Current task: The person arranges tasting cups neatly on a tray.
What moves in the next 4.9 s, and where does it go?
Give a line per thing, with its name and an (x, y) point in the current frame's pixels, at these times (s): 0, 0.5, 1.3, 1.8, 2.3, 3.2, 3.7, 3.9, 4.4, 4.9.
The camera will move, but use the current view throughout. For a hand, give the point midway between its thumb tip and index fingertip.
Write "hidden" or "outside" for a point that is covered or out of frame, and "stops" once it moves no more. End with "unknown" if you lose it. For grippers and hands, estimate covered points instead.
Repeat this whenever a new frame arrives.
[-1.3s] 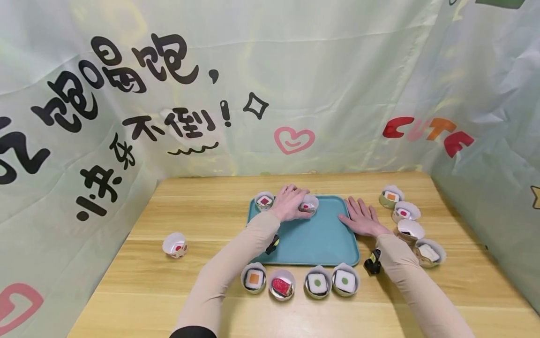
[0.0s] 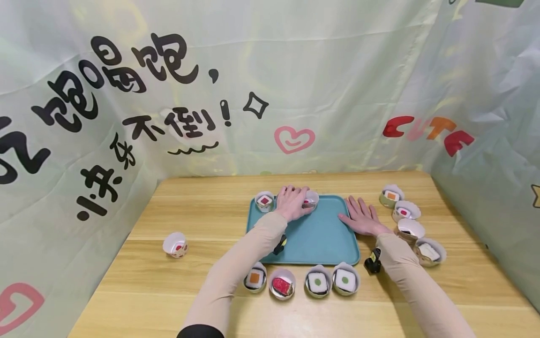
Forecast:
left hand: (316, 199) (312, 199) (306, 203) (303, 204) (298, 205) (251, 206) (220, 225) (205, 229) (191, 243) (189, 248)

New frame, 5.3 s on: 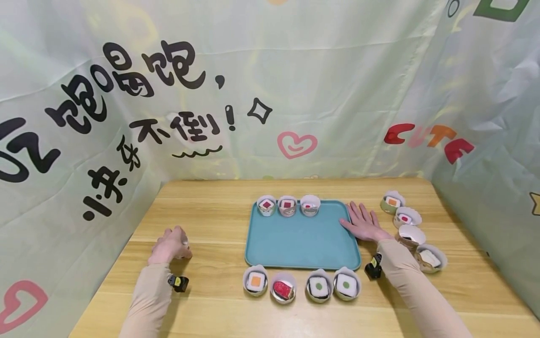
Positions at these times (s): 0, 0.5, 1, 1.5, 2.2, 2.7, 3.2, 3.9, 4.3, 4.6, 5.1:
white paper cup with red-centered sushi: (185, 246) (183, 241) (183, 234) (193, 228) (217, 221) (233, 219) (250, 216) (272, 214) (282, 211) (294, 208) (315, 203)
left hand: (189, 248) (187, 246) (189, 236) (200, 228) (226, 221) (243, 219) (260, 218) (282, 214) (291, 213) (303, 209) (323, 205)

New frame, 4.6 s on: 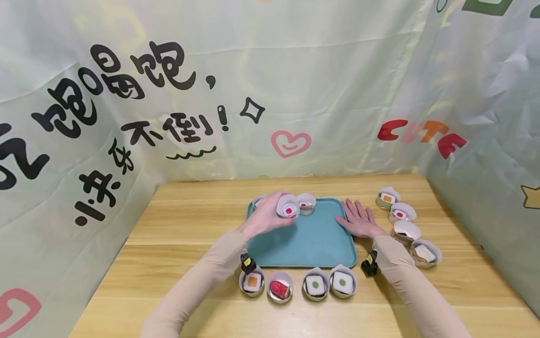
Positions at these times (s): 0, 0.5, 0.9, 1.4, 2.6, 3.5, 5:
white paper cup with red-centered sushi: (288, 207) (309, 202) (321, 200) (328, 200) stops
left hand: (298, 208) (317, 203) (329, 201) (336, 202) (337, 203) (337, 201) (319, 203)

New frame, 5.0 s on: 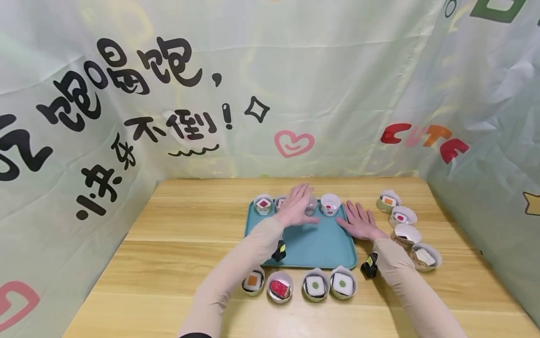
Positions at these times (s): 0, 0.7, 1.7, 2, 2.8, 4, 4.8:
left hand: (321, 204) (270, 196) (253, 215) stops

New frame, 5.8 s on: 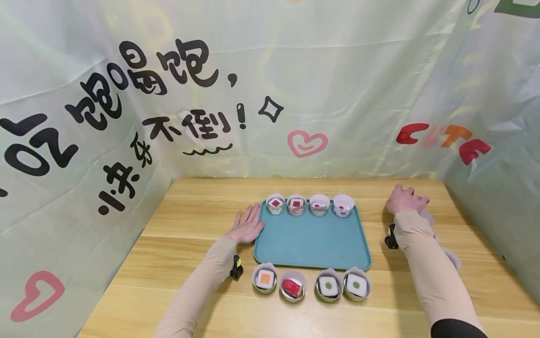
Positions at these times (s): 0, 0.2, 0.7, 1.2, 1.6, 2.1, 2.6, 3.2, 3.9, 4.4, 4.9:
green paper cup with orange-centered sushi: hidden hidden hidden (364, 185) (351, 182) (333, 181) (318, 185) (302, 199) (288, 211) (280, 217) (275, 223)
right hand: (402, 196) (400, 194) (385, 186) (366, 178) (352, 176) (335, 178) (316, 184) (298, 196) (284, 209) (276, 214) (273, 219)

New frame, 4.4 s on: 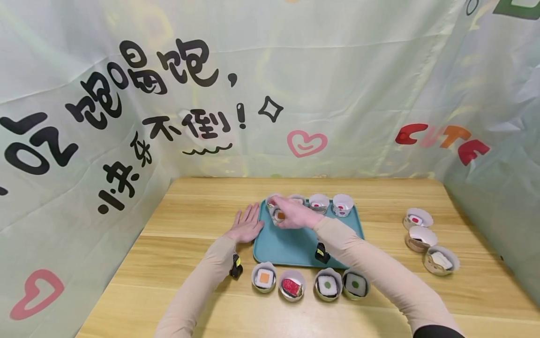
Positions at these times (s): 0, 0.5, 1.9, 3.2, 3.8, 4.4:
right hand: (276, 214) (272, 218) (276, 220) (277, 220) (279, 218) (289, 216)

